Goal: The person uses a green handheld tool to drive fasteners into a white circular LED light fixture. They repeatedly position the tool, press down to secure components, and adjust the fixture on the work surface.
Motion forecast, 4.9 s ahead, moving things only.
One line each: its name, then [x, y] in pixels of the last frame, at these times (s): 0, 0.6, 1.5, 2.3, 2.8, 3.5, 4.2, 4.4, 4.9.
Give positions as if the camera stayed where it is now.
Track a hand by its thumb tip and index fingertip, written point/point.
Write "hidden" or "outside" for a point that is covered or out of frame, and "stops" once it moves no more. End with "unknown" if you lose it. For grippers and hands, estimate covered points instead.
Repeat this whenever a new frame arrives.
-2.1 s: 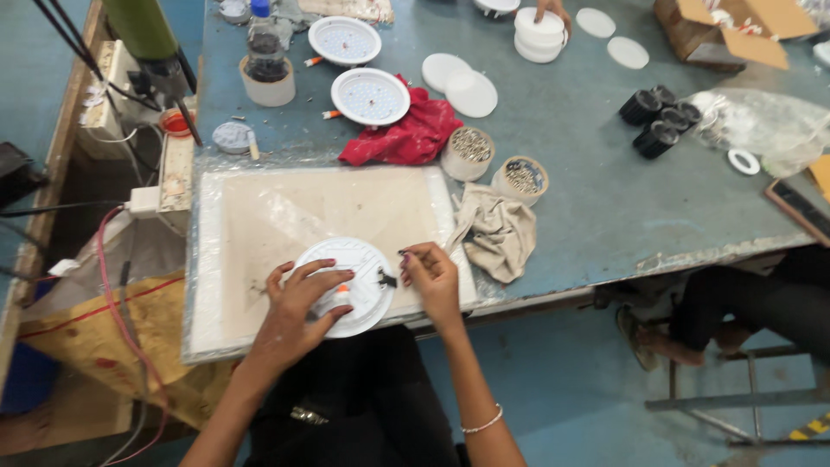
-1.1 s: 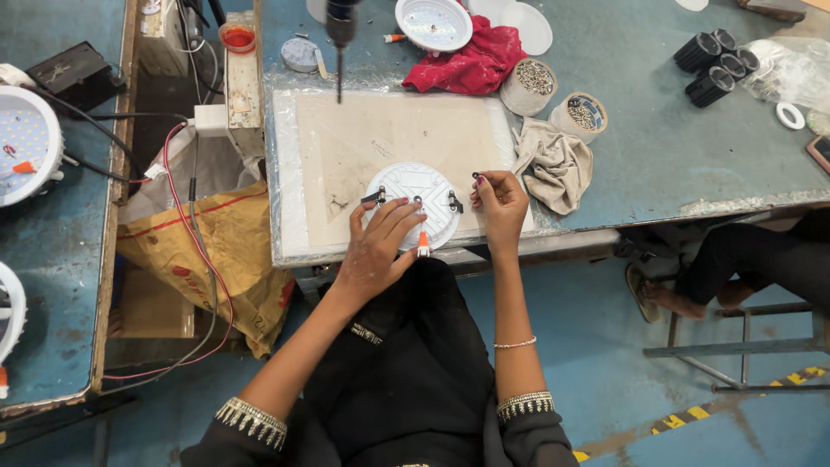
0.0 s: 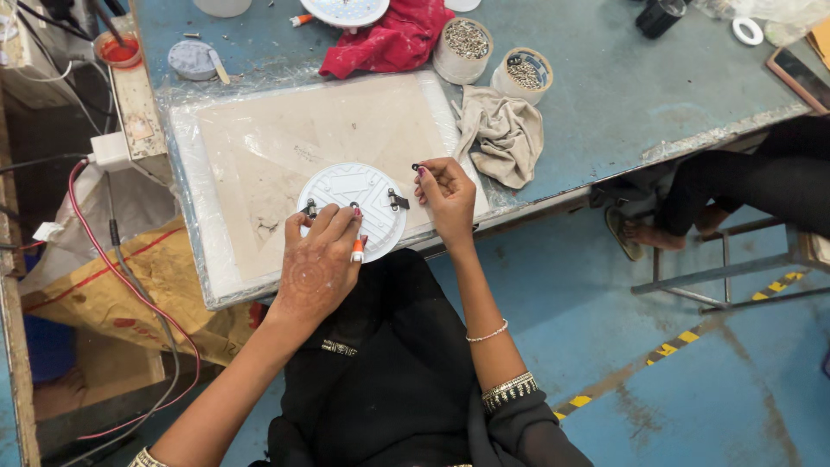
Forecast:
green electric screwdriver: [106, 18] [106, 18] [106, 18] [106, 18] [106, 18] [106, 18] [106, 18] [106, 18] [326, 36]
small black clip with screw: [416, 167] [421, 160] [360, 210] [358, 214] [358, 212] [355, 216] [354, 213] [353, 211] [360, 210]
left hand: [359, 243]/[355, 217] [359, 249]/[358, 224] [362, 252]/[360, 232] [363, 253]/[358, 234] [353, 223]/[351, 212] [351, 228]/[348, 215] [350, 224]/[345, 214] [348, 223]/[345, 214] [356, 223]/[350, 212]
right hand: [423, 172]/[421, 167] [425, 167]/[426, 158] [367, 216]/[361, 209] [369, 217]/[365, 215] [374, 216]/[363, 214] [367, 216]/[366, 217] outside outside [299, 26]/[313, 19]

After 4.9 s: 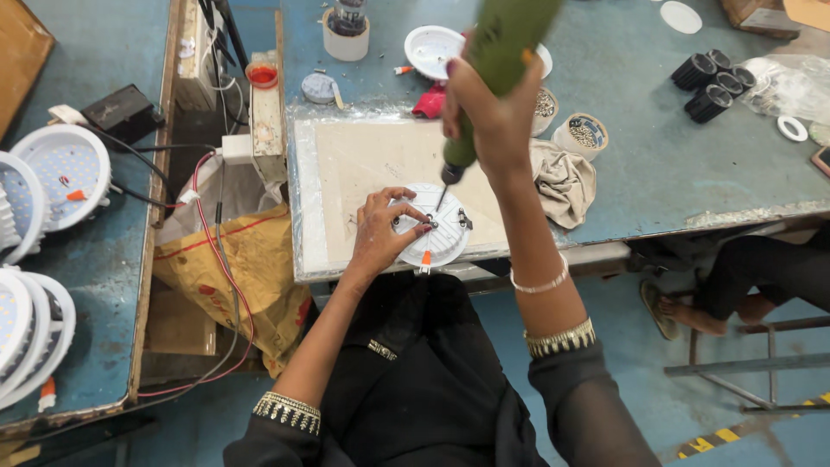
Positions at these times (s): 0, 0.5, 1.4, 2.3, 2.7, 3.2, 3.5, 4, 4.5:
green electric screwdriver: [499, 65] [516, 95] [506, 96] [507, 94] [510, 103] [500, 106] [523, 103] [533, 105] [531, 100]
left hand: [428, 233]/[425, 223] [431, 232]/[426, 225] [431, 230]/[426, 224] [425, 234]/[425, 224] [415, 215]/[417, 197] [406, 211]/[406, 185] stops
right hand: [455, 63]/[463, 61] [471, 113]/[484, 96] [467, 122]/[484, 97] [468, 120]/[480, 102] [466, 134]/[475, 110] [454, 137]/[463, 111] [471, 124]/[479, 102] [486, 131]/[494, 107] [482, 115]/[494, 105]

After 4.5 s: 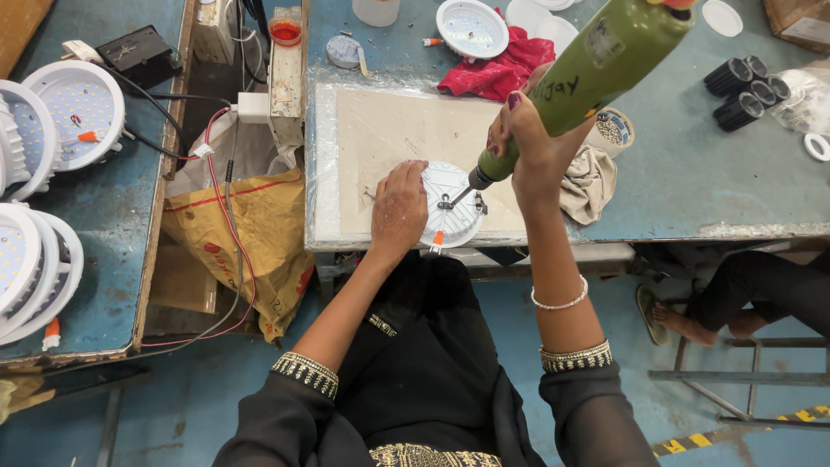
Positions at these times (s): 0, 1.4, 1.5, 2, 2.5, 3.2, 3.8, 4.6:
green electric screwdriver: [581, 80] [577, 80] [576, 79] [570, 82] [578, 94] [540, 97] [552, 96] [558, 106]
right hand: [515, 97]/[528, 87] [512, 111]/[527, 86] [509, 114]/[525, 86] [497, 94]/[513, 88] [501, 107]/[515, 88] [563, 127]/[503, 99] [581, 117]/[512, 90] [584, 123]/[504, 111]

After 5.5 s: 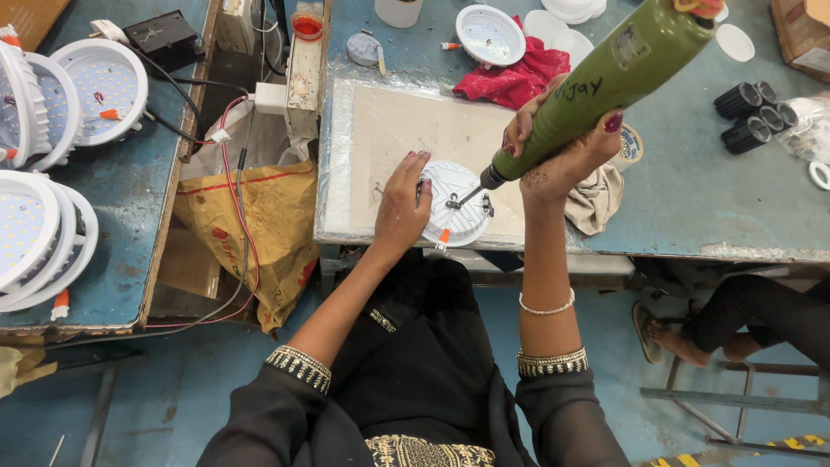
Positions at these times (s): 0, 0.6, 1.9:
white round LED light fixture: [449, 204] [448, 200] [453, 58]
green electric screwdriver: [594, 91] [596, 100] outside
left hand: [425, 185]/[427, 157] [429, 185]/[429, 159] [414, 41]/[423, 43]
right hand: [623, 117]/[550, 97] [525, 99]/[558, 95] [481, 168]/[474, 174]

